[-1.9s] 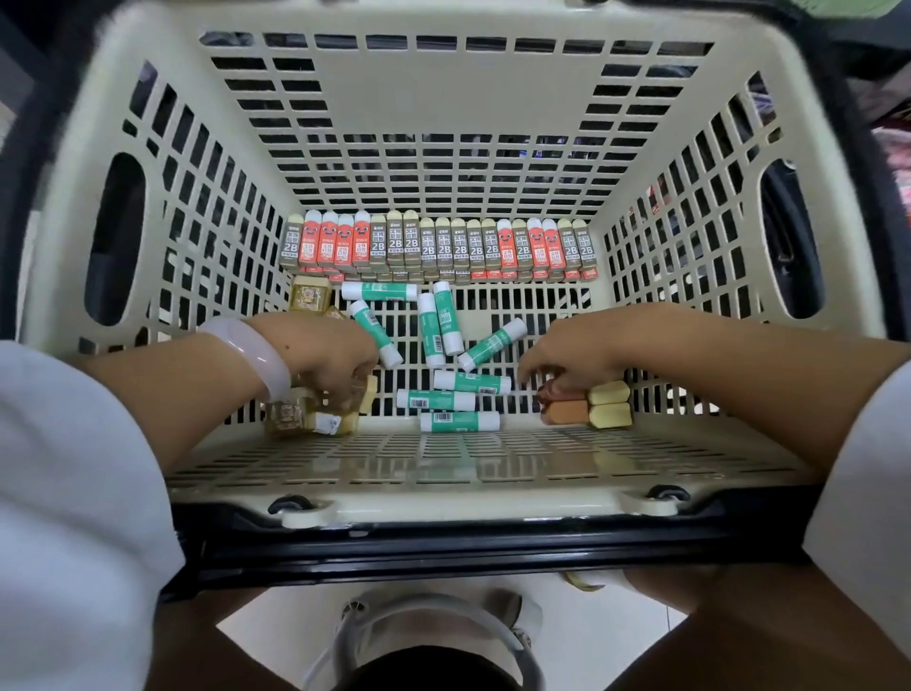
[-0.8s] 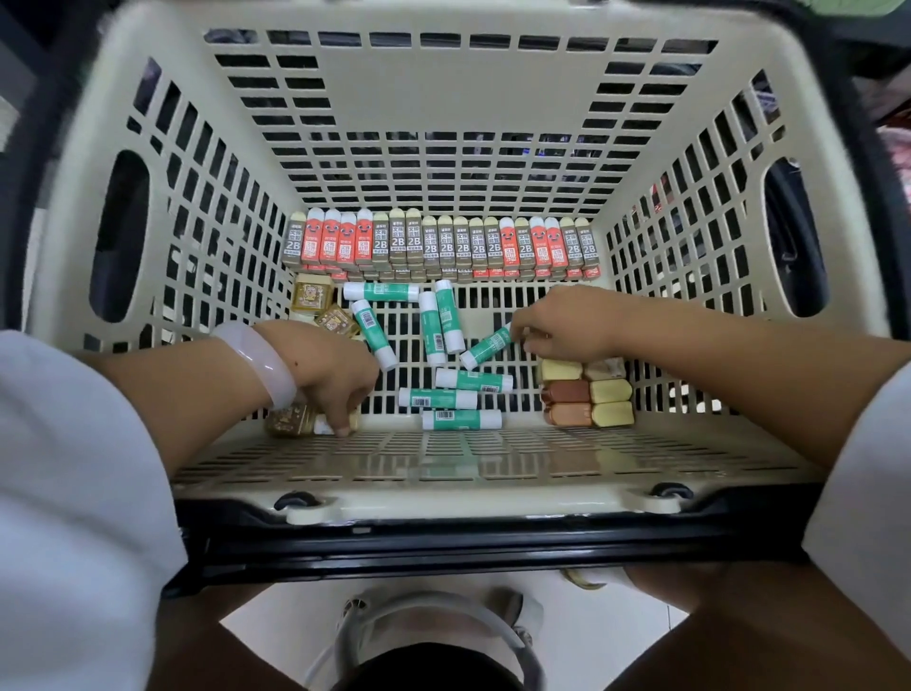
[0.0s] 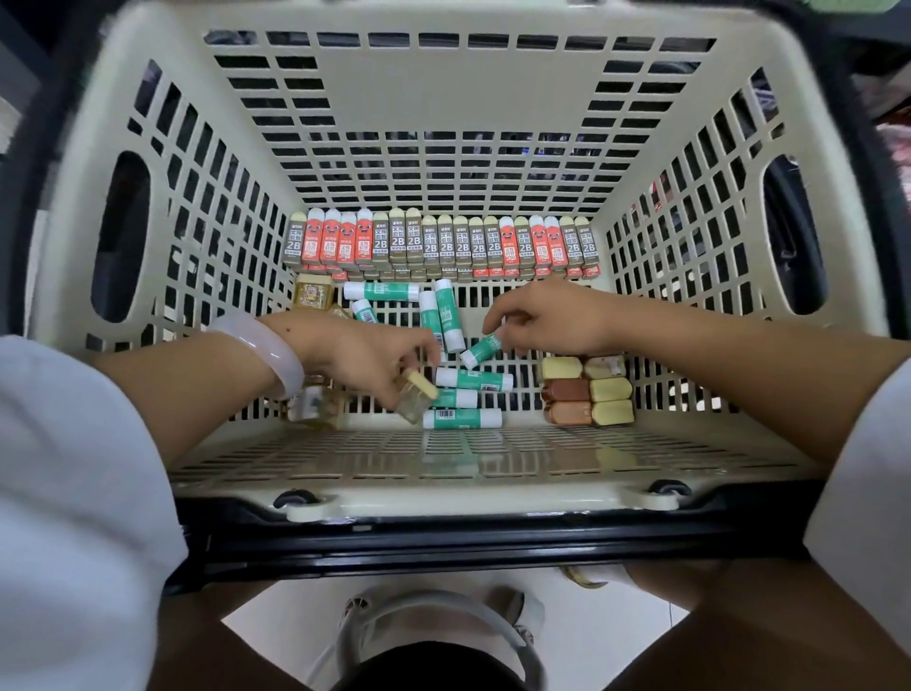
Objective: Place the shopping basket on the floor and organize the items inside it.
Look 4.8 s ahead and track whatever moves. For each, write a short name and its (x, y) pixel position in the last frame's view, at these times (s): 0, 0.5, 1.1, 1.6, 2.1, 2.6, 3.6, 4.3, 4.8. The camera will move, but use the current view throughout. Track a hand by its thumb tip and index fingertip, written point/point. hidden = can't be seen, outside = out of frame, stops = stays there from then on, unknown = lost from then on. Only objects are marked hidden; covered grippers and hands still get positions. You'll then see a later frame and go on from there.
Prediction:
yellow wrapped eraser: (416, 395) (529, 305) (557, 356) hidden hidden hidden hidden hidden hidden
beige wrapped eraser: (327, 403) (327, 403) (409, 357) (458, 329) (492, 339) (525, 407) (527, 414) stops
orange-brown wrapped eraser: hidden hidden hidden (307, 367) (307, 367) (303, 374) (507, 332) (527, 390) (529, 391)
yellow wrapped eraser: (302, 406) (302, 406) (302, 406) (302, 406) (302, 406) (302, 406) (302, 406) (297, 408) (328, 395)
green glue stick: (484, 349) (433, 358) stops
left hand: (403, 412)/(443, 368) (372, 377)/(381, 360) (332, 425)/(349, 391) (461, 331)/(449, 304) (324, 334)/(314, 323) (329, 362)/(329, 342) (439, 319)/(430, 313) (304, 388)/(289, 385) (349, 396)/(356, 396)
right hand: (493, 330)/(478, 331) (517, 313)/(519, 287) (534, 355)/(523, 361) (470, 345)/(445, 297) (495, 344)/(489, 316) (509, 413)/(494, 388) (495, 342)/(508, 321) (509, 392)/(538, 376) (488, 352)/(485, 349)

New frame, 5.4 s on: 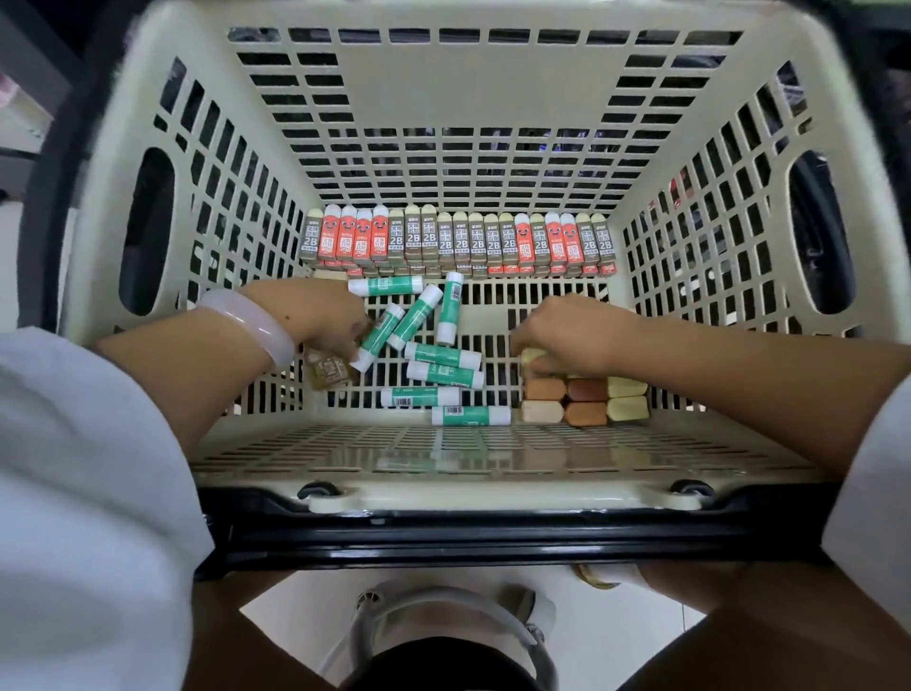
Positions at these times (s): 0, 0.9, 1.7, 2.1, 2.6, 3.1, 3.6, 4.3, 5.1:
beige wrapped eraser: (327, 370) (442, 356) (541, 345) stops
wrapped eraser with white label: hidden hidden (360, 324) (347, 353) (489, 317) (500, 328) (492, 391) (501, 411) (501, 411)
green glue stick: (420, 398) (420, 398) (420, 398) (420, 398) (420, 398) (383, 392) (350, 386) (352, 395) (352, 395)
green glue stick: (471, 416) (471, 416) (471, 416) (471, 416) (471, 416) (474, 408) (350, 413) stops
left hand: (363, 353)/(335, 348) (431, 367)/(440, 348) (356, 338)/(366, 307) (344, 351)/(353, 333) (480, 316)/(470, 309) (442, 403)/(500, 403) (423, 381)/(423, 388) (329, 322)/(342, 286) (352, 323)/(342, 303)
right hand: (515, 363)/(505, 344) (481, 352)/(460, 319) (545, 337)/(539, 327) (533, 345)/(512, 331) (475, 317)/(471, 289) (489, 311)/(486, 294) (481, 390)/(470, 361) (485, 368)/(470, 365) (486, 333)/(467, 331)

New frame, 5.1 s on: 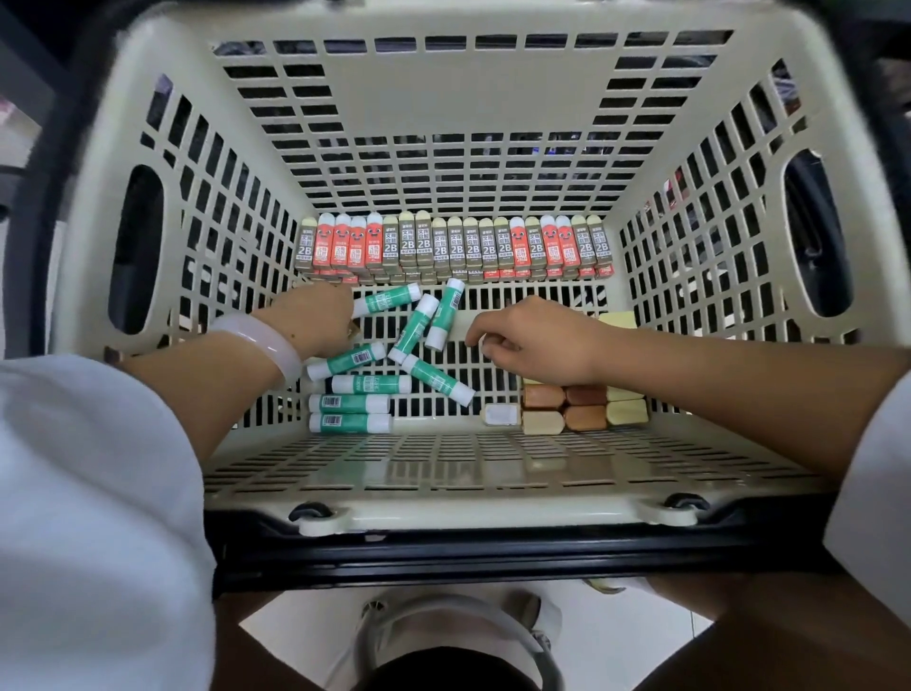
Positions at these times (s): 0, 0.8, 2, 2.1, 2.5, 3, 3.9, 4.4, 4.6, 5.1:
tan wrapped eraser: hidden (467, 331) (502, 397) stops
green glue stick: (387, 299) (387, 299) (387, 299) (387, 299) (387, 299) (387, 299) (387, 299) (392, 308) (385, 323) (345, 359)
green glue stick: (347, 360) hidden (361, 365) (367, 368) (386, 393) (380, 392) (370, 390) stops
green glue stick: (413, 328) (413, 328) (413, 328) (413, 328) (413, 328) (413, 328) (413, 328) (419, 387) stops
green glue stick: (437, 379) (437, 379) (437, 379) (400, 376) (397, 383) (404, 383) (388, 389) stops
green glue stick: (372, 383) (372, 383) (372, 383) (372, 383) (391, 409) (393, 402) hidden hidden hidden hidden
green glue stick: (350, 423) (350, 423) (350, 423) (350, 423) (344, 429) (341, 429) (323, 391) stops
left hand: (349, 332)/(339, 312) (479, 376)/(471, 309) (357, 376)/(364, 348) (363, 399)/(370, 355) (370, 431)/(373, 407) (369, 433)/(376, 416) (344, 347)/(322, 335) (376, 327)/(385, 299) (362, 330)/(371, 322) (401, 305)/(383, 313)
right hand: (482, 340)/(463, 338) (458, 346)/(458, 317) (445, 354)/(451, 344) (429, 391)/(447, 370) (413, 408)/(427, 389) (413, 412)/(417, 382) (402, 369)/(401, 375) (407, 373)/(383, 365) (417, 325)/(404, 329) (426, 290)/(434, 272)

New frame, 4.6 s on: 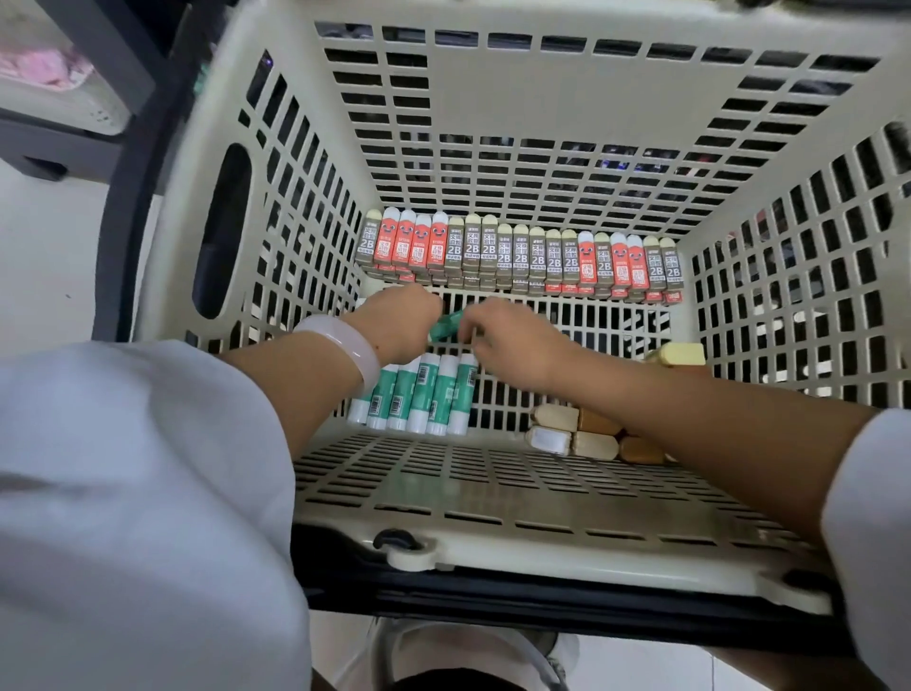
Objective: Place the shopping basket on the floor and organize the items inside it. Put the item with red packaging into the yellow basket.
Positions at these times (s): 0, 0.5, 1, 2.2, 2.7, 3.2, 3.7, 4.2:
green glue stick: (443, 328) (398, 360) (353, 393) (372, 388) stops
green glue stick: (501, 324) (499, 325) (475, 407) (483, 396) stops
bunch of red and grey pencil lead cases: (399, 241) (399, 241) (399, 241) hidden (412, 232) (401, 224) (394, 215) (550, 200)
left hand: (416, 331)/(424, 323) (461, 311)/(441, 316) (393, 319)/(390, 337) unknown
right hand: (476, 334)/(461, 335) (489, 299)/(497, 280) (470, 361)/(451, 350) (526, 282)/(490, 240) (521, 297)/(490, 243) (517, 299)/(490, 243) (576, 259)/(555, 211) (826, 253)/(803, 193)

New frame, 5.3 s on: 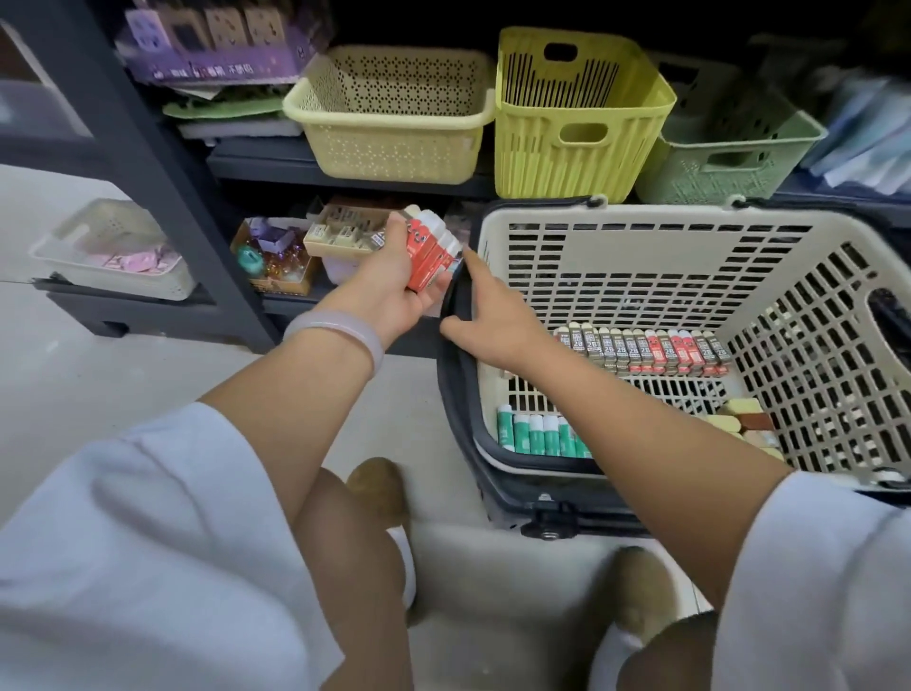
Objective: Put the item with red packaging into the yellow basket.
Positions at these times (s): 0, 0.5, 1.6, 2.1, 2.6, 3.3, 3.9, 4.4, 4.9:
beige shopping basket: (669, 363) (778, 374) (725, 317) (725, 317) hidden hidden hidden hidden hidden
pale yellow perforated basket: (394, 114) (394, 114) (400, 117) (405, 121) (404, 139) stops
bunch of red and grey pencil lead cases: (424, 251) (409, 245) (330, 59) (341, 42) (336, 62) (261, 43) (266, 39) stops
red pencil lead case: hidden hidden hidden hidden hidden hidden hidden (365, 102) (365, 137)
left hand: (399, 207)/(437, 236) (385, 201)/(421, 232) (296, 14)/(339, 37) (320, 3)/(347, 21) (316, 22)/(352, 44) (238, 12)/(278, 38) (244, 9)/(283, 27) stops
right hand: (443, 318)/(464, 241) (586, 301)/(606, 260) (417, 127)/(419, 132) (371, 144)/(382, 153) (330, 4)/(347, 21) (347, 104)/(351, 118) outside/(292, 12) (362, 76)/(362, 79) (345, 139)/(366, 130)

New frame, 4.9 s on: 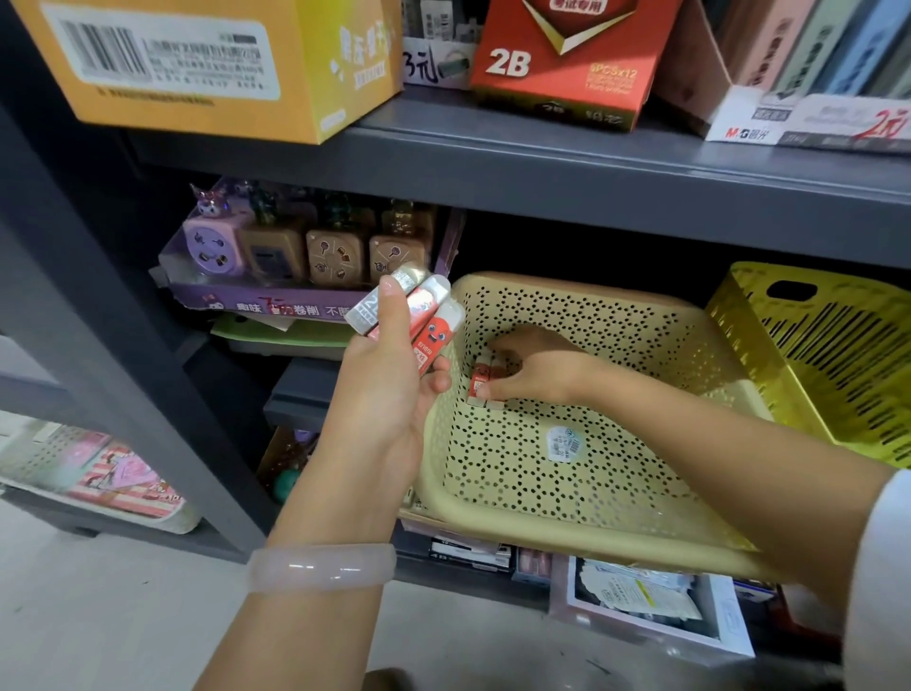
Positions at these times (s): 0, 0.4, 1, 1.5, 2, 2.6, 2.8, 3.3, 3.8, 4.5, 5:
bunch of red and grey pencil lead cases: (414, 313) (418, 310) (426, 300) (425, 299) (439, 305) stops
red pencil lead case: hidden hidden hidden hidden (469, 309) (531, 385) stops
red pencil lead case: hidden hidden hidden hidden hidden (461, 323) (494, 354) (496, 501) (526, 451) (559, 394) (546, 388)
left hand: (387, 270)/(443, 299) (396, 268)/(447, 290) (405, 268)/(457, 300) (410, 270)/(458, 298) (434, 275)/(468, 292) (419, 273)/(446, 300) (421, 275)/(451, 302) stops
right hand: (472, 389)/(491, 358) (475, 329)/(479, 324) (516, 347)/(518, 358) (485, 401)/(500, 368) (480, 283)/(486, 292) (530, 354)/(532, 366) (516, 361)/(517, 362) (506, 406)/(505, 351) (486, 502)/(455, 479) (545, 367)/(553, 367) (528, 415)/(521, 349)

